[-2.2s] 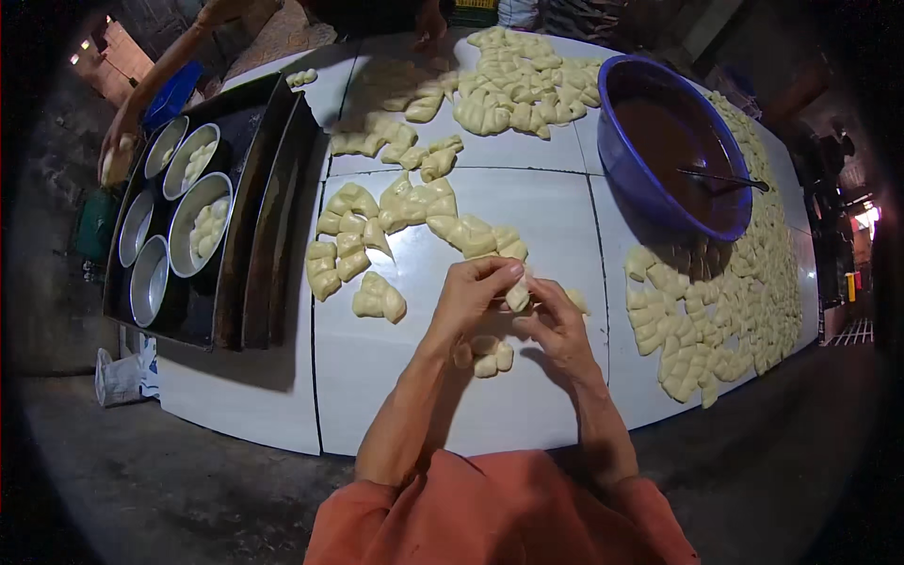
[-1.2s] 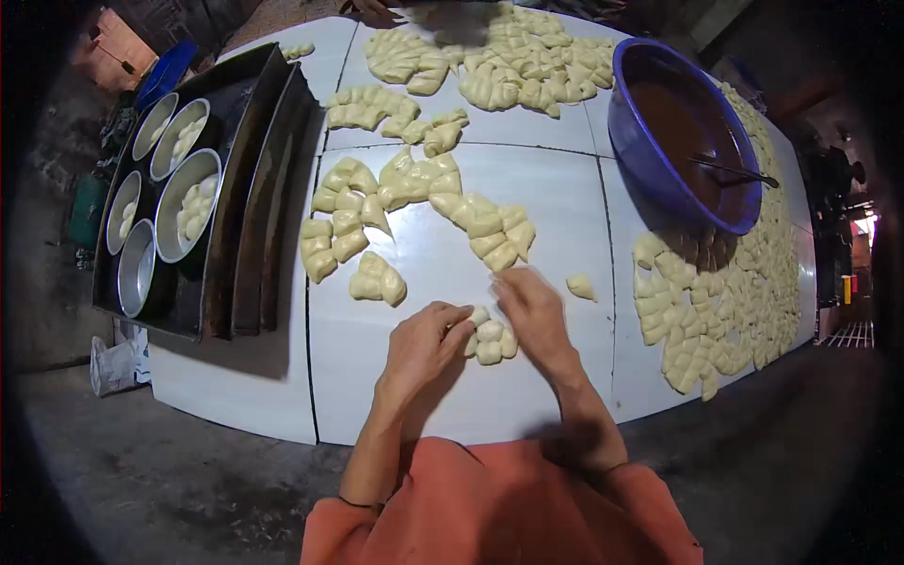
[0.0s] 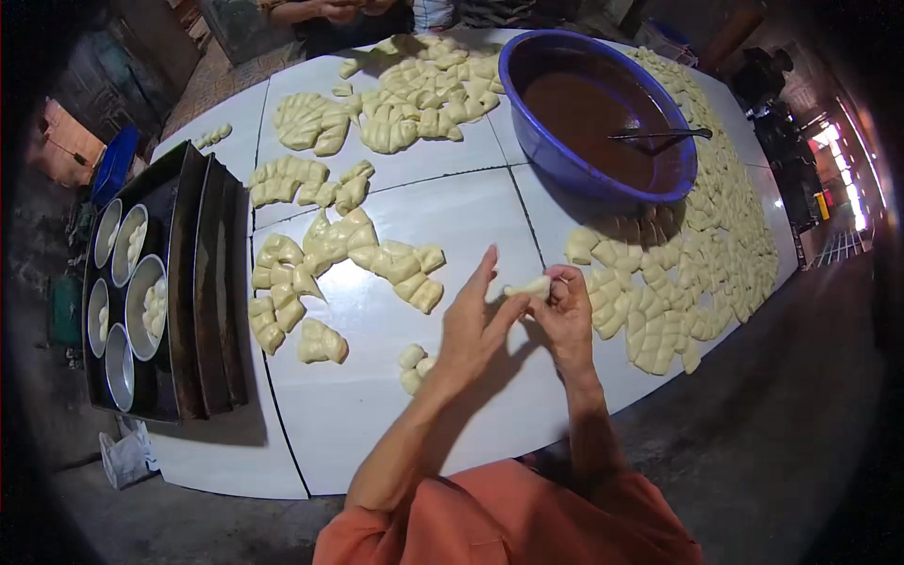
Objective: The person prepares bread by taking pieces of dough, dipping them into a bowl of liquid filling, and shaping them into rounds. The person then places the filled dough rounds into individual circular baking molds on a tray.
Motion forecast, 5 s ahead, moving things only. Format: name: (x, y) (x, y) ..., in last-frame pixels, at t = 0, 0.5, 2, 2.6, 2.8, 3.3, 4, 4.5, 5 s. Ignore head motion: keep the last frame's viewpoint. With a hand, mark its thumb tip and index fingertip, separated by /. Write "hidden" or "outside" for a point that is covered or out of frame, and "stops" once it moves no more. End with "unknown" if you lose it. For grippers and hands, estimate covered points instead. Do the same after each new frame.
cluster of dough rounds: (417, 371) (417, 371) (417, 371) (417, 371) (417, 371) (417, 371) (430, 373) (173, 393) (137, 369)
pale dough piece: (531, 288) (612, 178) (458, 278) (465, 304) (464, 319) (445, 343) hidden hidden hidden
left hand: (519, 297)/(497, 256) (573, 290)/(554, 258) (462, 281)/(463, 270) (456, 303)/(461, 292) (460, 313)/(471, 301) (416, 319)/(412, 300) (442, 390)/(412, 342) (213, 409)/(161, 358) (148, 377)/(130, 362)
right hand: (526, 300)/(538, 279) (621, 167)/(620, 163) (470, 291)/(465, 278) (461, 315)/(467, 295) (465, 304)/(479, 296) (457, 347)/(454, 334) (455, 356)/(453, 334) (192, 376)/(185, 350) (143, 357)/(138, 346)

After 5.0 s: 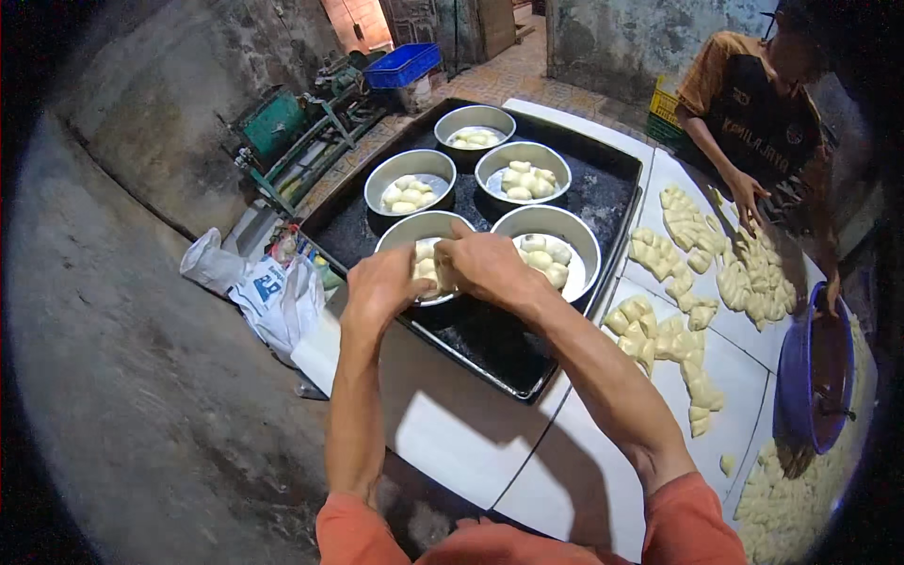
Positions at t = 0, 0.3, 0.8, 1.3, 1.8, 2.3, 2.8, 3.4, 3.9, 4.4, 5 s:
pale dough piece: (699, 422) (699, 422) (705, 422) (710, 471) (726, 479) (767, 476) (799, 402) (765, 451) (718, 454) (709, 463) (685, 478)
left hand: (429, 285)/(411, 250) (386, 274)/(338, 255) (506, 410)/(496, 387) (680, 440)/(700, 416) (720, 480)/(715, 470) (768, 491)/(775, 448) (729, 464)/(727, 454) (759, 446)/(756, 450) (712, 457)/(710, 447) (707, 466)/(705, 458) (682, 466)/(681, 471)
right hand: (448, 268)/(447, 251) (596, 260)/(629, 224) (692, 414)/(708, 403) (718, 464)/(713, 455) (728, 481)/(729, 471) (780, 470)/(776, 463) (799, 399)/(797, 396) (783, 437)/(779, 433) (705, 469)/(719, 454) (695, 480)/(705, 465) (687, 480)/(693, 471)

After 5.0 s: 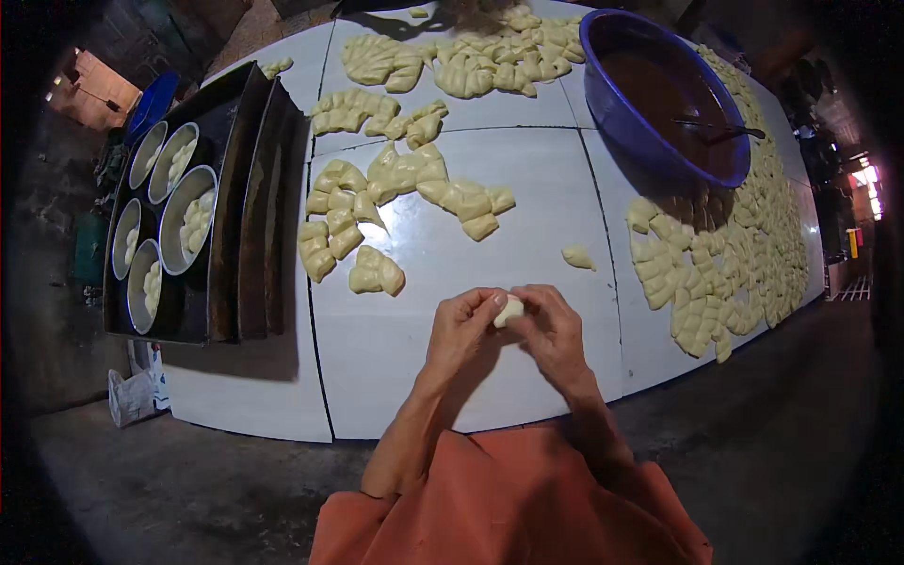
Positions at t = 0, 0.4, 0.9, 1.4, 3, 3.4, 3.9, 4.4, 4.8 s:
pale dough piece: (480, 226) (480, 226) (559, 269) (571, 275) (599, 220) (540, 233) (531, 245) (518, 275) (513, 301)
left hand: (501, 296)/(513, 299) (451, 261)/(454, 233) (475, 231)/(476, 205) (555, 281)/(550, 267) (576, 221)/(582, 218) (536, 237)/(532, 228) (531, 251)/(533, 239) (502, 262)/(513, 267) (484, 239)/(473, 220)
right hand: (517, 309)/(521, 294) (493, 267)/(506, 248) (566, 262)/(559, 257) (579, 276)/(579, 261) (616, 206)/(609, 196) (541, 252)/(541, 237) (536, 260)/(540, 243) (520, 282)/(524, 262) (515, 251)/(520, 232)

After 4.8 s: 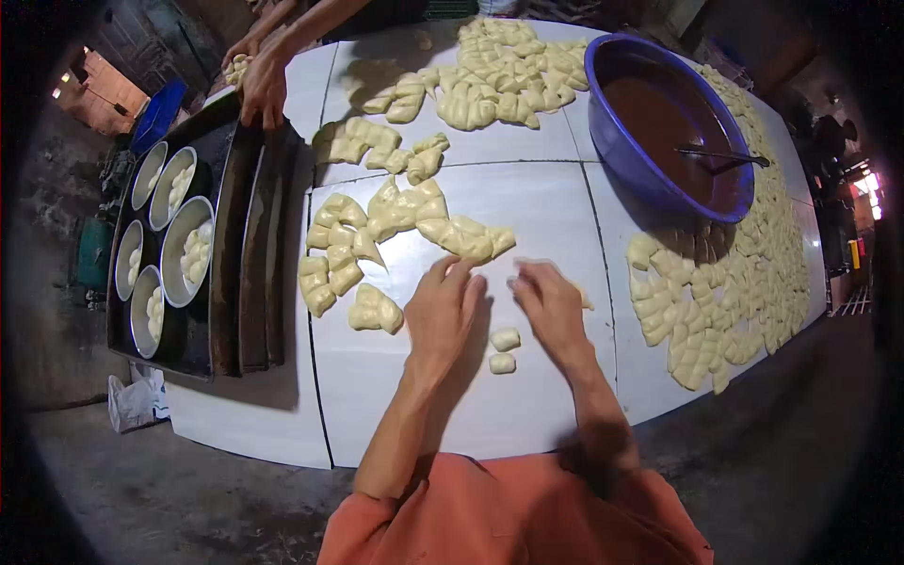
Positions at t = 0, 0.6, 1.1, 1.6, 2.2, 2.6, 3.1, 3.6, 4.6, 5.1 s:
pale dough piece: (500, 240) (576, 272) (589, 281) (683, 175) (672, 188) (561, 262) (521, 287) (525, 289) (486, 349) (486, 349)
pale dough piece: hidden hidden (477, 250) (477, 250) (477, 250) (477, 250) (477, 250) (477, 250) (473, 247) (556, 289)
left hand: (480, 281)/(470, 261) (506, 266)/(490, 239) (581, 271)/(574, 245) (606, 285)/(590, 244) (611, 259)/(607, 251) (535, 260)/(541, 253) (520, 263)/(520, 257) (521, 283)/(527, 273) (459, 299)/(453, 277) (500, 272)/(494, 246)
right hand: (511, 291)/(517, 271) (574, 266)/(571, 247) (579, 286)/(580, 278) (686, 163)/(681, 163) (673, 164)/(667, 168) (567, 276)/(575, 239) (525, 285)/(521, 278) (533, 280)/(538, 273) (473, 262)/(481, 237) (568, 279)/(555, 264)

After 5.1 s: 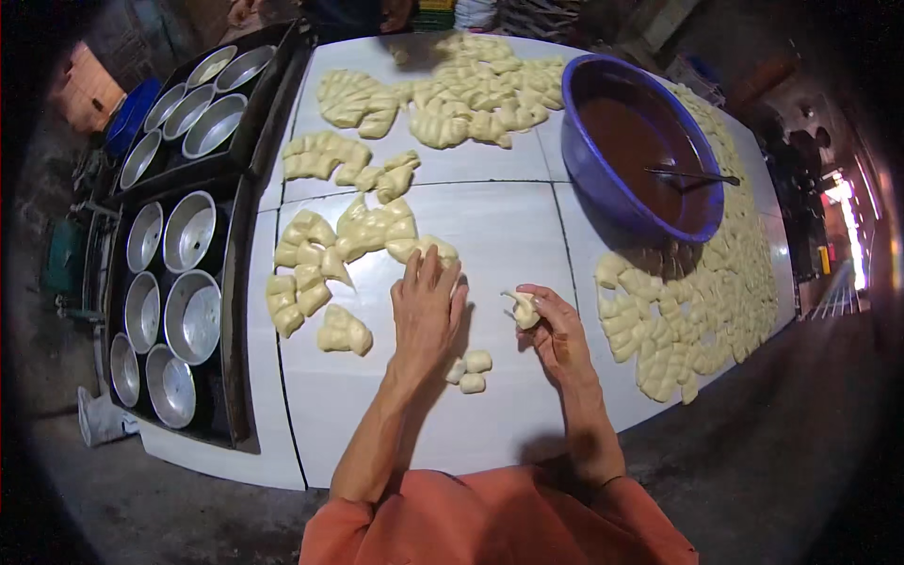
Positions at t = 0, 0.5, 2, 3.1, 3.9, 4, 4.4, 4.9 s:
pale dough piece: (524, 309) (544, 308) (587, 269) (517, 296) (497, 352) (512, 356) (496, 374) (495, 373)
left hand: (468, 293)/(462, 266) (529, 310)/(521, 287) (567, 269)/(578, 266) (513, 298)/(513, 288) (474, 326)/(469, 313) (455, 342)/(447, 328) (450, 368)/(438, 357) (430, 268)/(420, 244)
right hand: (537, 299)/(523, 284) (543, 312)/(546, 301) (600, 237)/(594, 234) (517, 310)/(519, 297) (509, 357)/(513, 346) (516, 361)/(519, 350) (503, 360)/(506, 361) (439, 246)/(448, 240)

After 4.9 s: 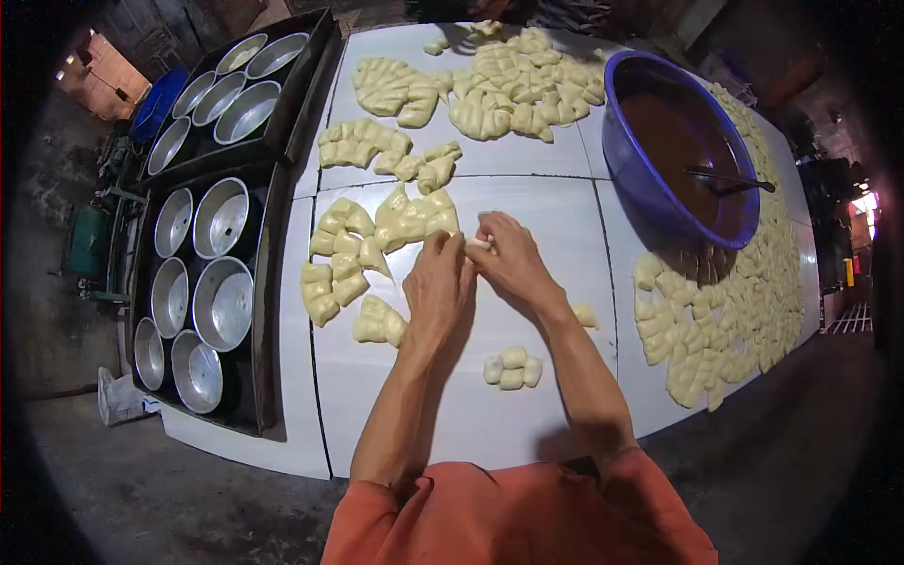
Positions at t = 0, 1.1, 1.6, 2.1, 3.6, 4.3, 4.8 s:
pale dough piece: (479, 247) (584, 298) (697, 192) (693, 197) (539, 335) (501, 403) (498, 393)
left hand: (473, 262)/(463, 237) (583, 304)/(567, 258) (583, 299)/(573, 265) (588, 290)/(583, 276) (532, 338)/(537, 323) (508, 389)/(508, 381) (489, 398)/(458, 352)
right hand: (483, 240)/(491, 234) (573, 303)/(573, 287) (700, 179)/(693, 177) (683, 181)/(680, 184) (527, 351)/(535, 333) (509, 413)/(520, 390) (531, 381)/(540, 378)

